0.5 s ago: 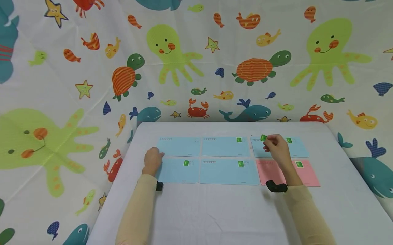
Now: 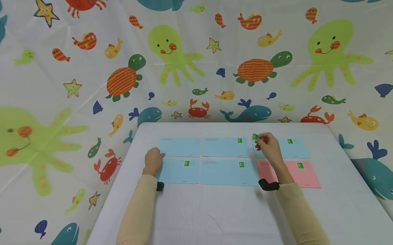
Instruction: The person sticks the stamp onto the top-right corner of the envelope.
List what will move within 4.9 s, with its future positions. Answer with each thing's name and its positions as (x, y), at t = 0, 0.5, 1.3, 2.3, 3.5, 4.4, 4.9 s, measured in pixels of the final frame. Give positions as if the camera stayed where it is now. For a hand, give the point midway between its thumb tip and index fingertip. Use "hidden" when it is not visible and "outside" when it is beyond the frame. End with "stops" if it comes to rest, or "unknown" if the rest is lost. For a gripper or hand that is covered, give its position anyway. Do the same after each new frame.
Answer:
small green postage stamp: (255, 137) (246, 137) (230, 139) (207, 139) (191, 142) (194, 140) (191, 137)
right hand: (256, 137) (246, 138) (231, 136) (207, 139) (189, 141) stops

